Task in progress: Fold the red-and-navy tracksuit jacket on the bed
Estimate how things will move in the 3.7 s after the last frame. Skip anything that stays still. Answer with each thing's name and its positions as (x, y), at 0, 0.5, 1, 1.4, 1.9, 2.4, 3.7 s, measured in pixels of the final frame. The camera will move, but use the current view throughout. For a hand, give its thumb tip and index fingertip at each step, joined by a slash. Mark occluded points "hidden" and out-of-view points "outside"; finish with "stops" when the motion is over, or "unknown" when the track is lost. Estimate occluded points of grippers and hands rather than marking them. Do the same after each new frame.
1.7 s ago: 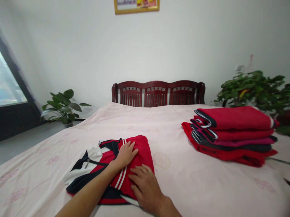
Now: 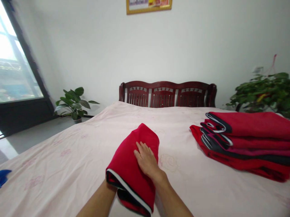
red-and-navy tracksuit jacket: (134, 168) (133, 171) (141, 173) stops
right hand: (135, 151)/(137, 143) (141, 159)/(138, 154) (151, 150)/(149, 146) (142, 144)/(144, 138) (147, 146)/(148, 141) (155, 162)/(155, 153) (149, 159)/(144, 157)

